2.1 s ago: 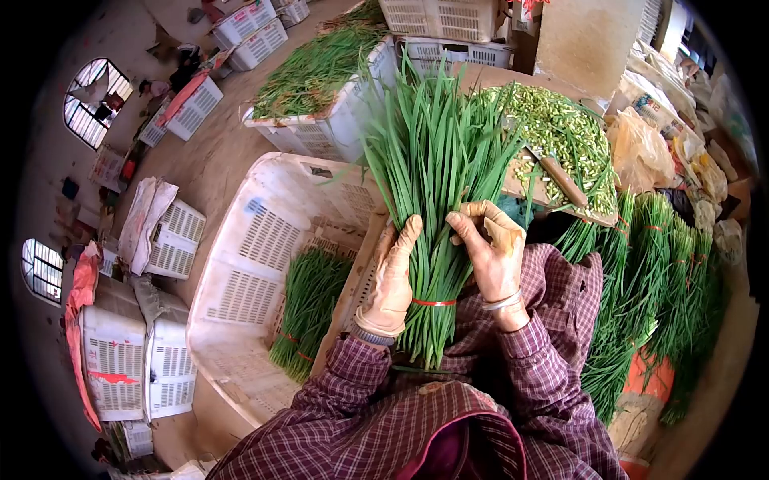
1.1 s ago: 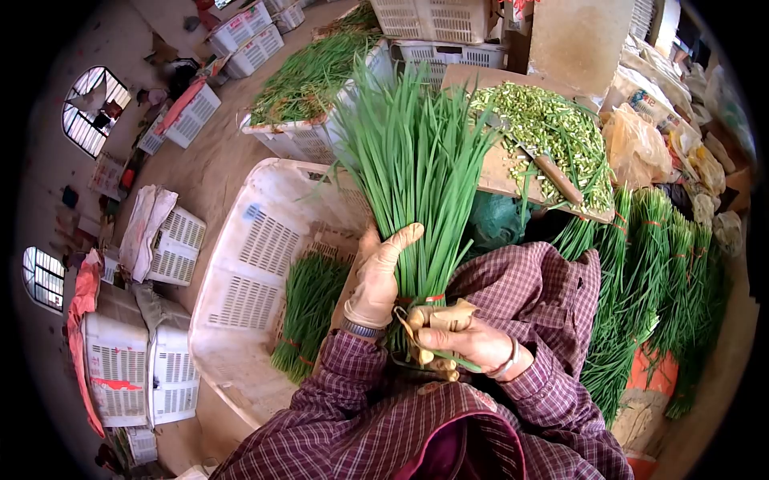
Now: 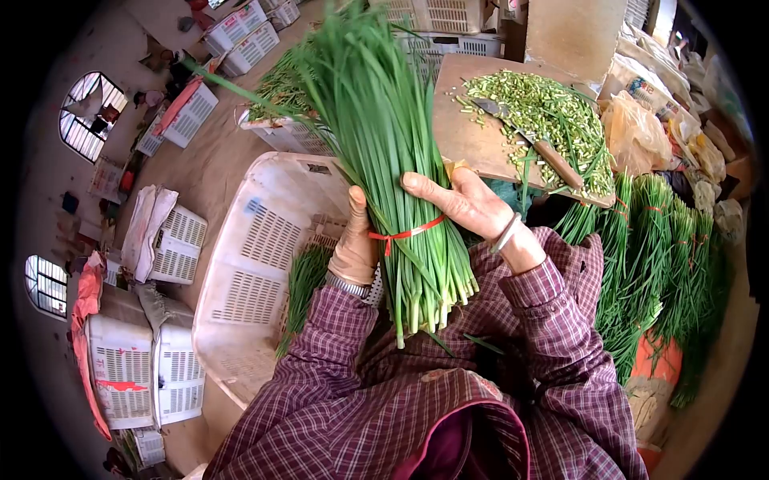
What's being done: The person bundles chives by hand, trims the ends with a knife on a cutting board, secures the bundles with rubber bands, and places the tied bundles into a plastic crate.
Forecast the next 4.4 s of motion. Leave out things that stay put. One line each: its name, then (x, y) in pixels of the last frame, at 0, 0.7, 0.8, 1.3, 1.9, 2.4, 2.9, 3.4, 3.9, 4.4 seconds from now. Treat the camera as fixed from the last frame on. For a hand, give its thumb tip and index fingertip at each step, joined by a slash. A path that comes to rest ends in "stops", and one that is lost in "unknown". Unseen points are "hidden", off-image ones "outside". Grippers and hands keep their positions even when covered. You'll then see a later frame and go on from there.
chive bundle tied with red band: (390, 168) (334, 182) (323, 184) (334, 176) (323, 178) (340, 178) (337, 173) (379, 149) (387, 158) (391, 163)
left hand: (354, 190)/(392, 173) (297, 192)/(347, 169) (286, 194)/(342, 167) (305, 187)/(344, 171) (286, 206)/(334, 174) (308, 200)/(354, 174) (318, 197)/(357, 182) (375, 196)/(378, 180) (377, 212)/(373, 196) (381, 233)/(370, 205)
right hand: (412, 177)/(418, 159) (464, 300)/(464, 308) (493, 307)/(487, 304) (414, 246)/(415, 226) (455, 203)/(456, 208) (406, 190)/(408, 198) (474, 177)/(465, 178) (400, 159)/(411, 150) (473, 134)/(470, 136) (572, 78)/(567, 68)

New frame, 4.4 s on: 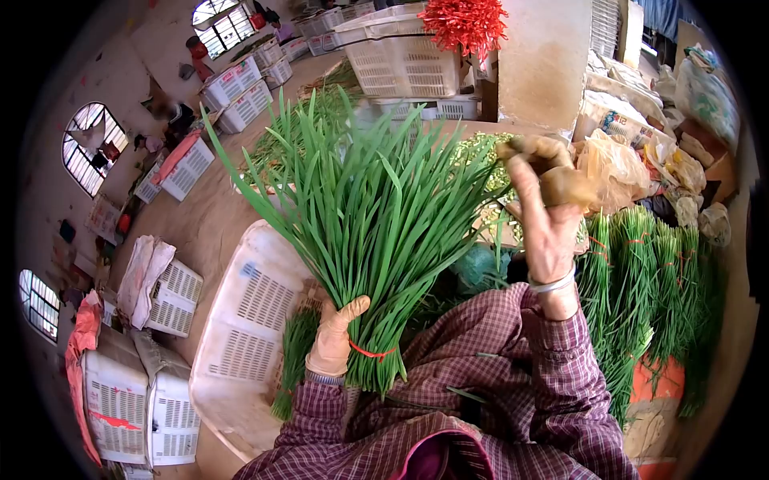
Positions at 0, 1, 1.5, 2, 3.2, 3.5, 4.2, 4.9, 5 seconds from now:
chive bundle tied with red band: (370, 240) (365, 249) (366, 252) (366, 252) (369, 253) (371, 254) (380, 253) (373, 257) (372, 258)
left hand: (363, 302)/(354, 277) (356, 309)/(360, 282) (356, 308)/(368, 285) (356, 311)/(371, 290) (359, 310)/(363, 284) (362, 313)/(366, 286) (365, 311)/(372, 290) (368, 308)/(363, 283) (370, 308)/(360, 280)
right hand: (513, 160)/(510, 149) (409, 218)/(432, 220) (398, 236)/(413, 237) (411, 232)/(417, 234) (438, 242)/(429, 242) (435, 242)/(427, 245) (436, 203)/(432, 214) (516, 193)/(525, 169) (489, 200)/(495, 195)

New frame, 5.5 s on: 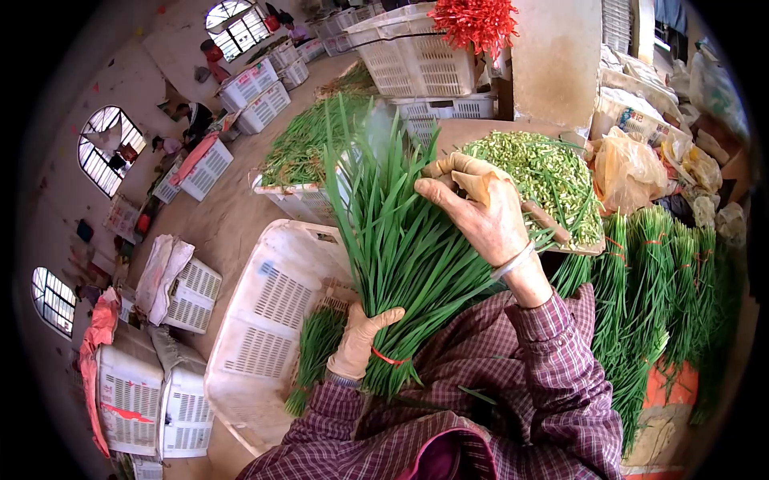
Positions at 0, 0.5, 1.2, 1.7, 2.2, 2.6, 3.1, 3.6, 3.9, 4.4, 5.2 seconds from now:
chive bundle tied with red band: (406, 254) (407, 255) (399, 264) (403, 264) (399, 268) (403, 267) (404, 266) (408, 258) (370, 248) (390, 210) (361, 244)
left hand: (401, 311)/(396, 292) (405, 310)/(401, 293) (385, 307)/(385, 290) (391, 300)/(396, 290) (384, 307)/(384, 296) (386, 307)/(390, 295) (391, 308)/(390, 295) (405, 303)/(403, 284) (355, 279)/(364, 259) (351, 224)/(371, 198) (369, 303)/(392, 269)
right hand: (428, 188)/(432, 186) (457, 141)/(457, 153) (456, 255)/(461, 241) (422, 260)/(422, 246) (445, 238)/(445, 224) (446, 229)/(449, 225) (439, 241)/(449, 233) (449, 223)/(457, 227) (527, 176)/(556, 143) (415, 274)/(416, 256) (397, 309)/(402, 292)

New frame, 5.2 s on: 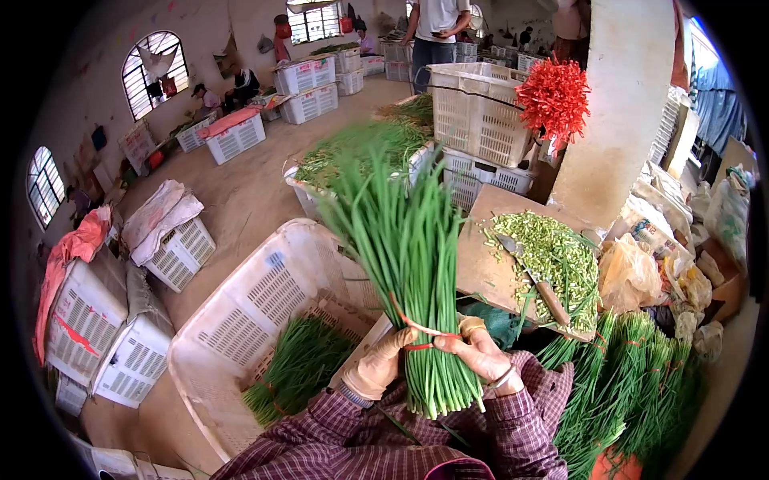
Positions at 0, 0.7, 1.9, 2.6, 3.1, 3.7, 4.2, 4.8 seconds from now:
chive bundle tied with red band: (415, 276) (377, 275) (377, 266) (379, 269) (364, 265) (360, 271) (373, 255) (353, 291)
left hand: (411, 330)/(428, 306) (338, 261)/(379, 252) (351, 249)/(388, 245) (343, 254)/(378, 245) (322, 253)/(353, 243) (327, 269)/(361, 252) (368, 297)/(380, 293) (365, 318)/(374, 315)
right hand: (433, 342)/(434, 329) (459, 346)/(465, 332) (466, 317)/(474, 319) (459, 314)/(461, 317) (527, 300)/(519, 310) (529, 292)/(529, 269) (402, 343)/(405, 300) (367, 373)/(400, 319)

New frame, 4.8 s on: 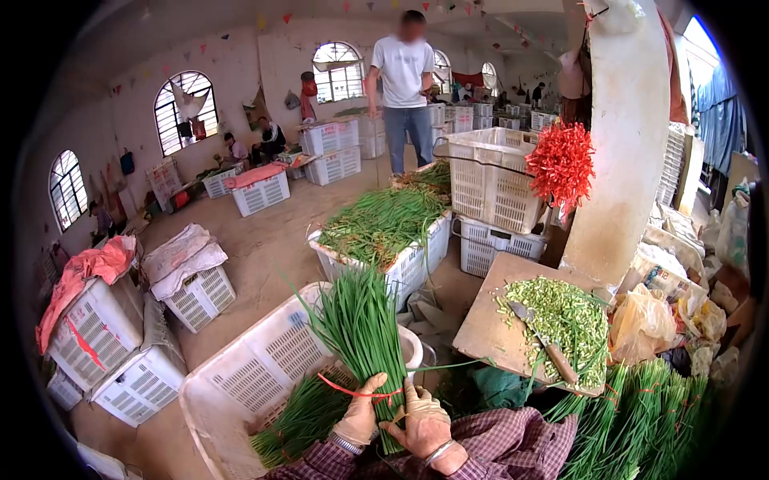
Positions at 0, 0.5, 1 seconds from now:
chive bundle tied with red band: (370, 354) (305, 317) (280, 341)
left hand: (380, 378)/(389, 376) (306, 350)/(314, 349) (265, 372)/(263, 347)
right hand: (378, 427)/(412, 381) (410, 440)/(421, 407) (427, 395)/(434, 377)

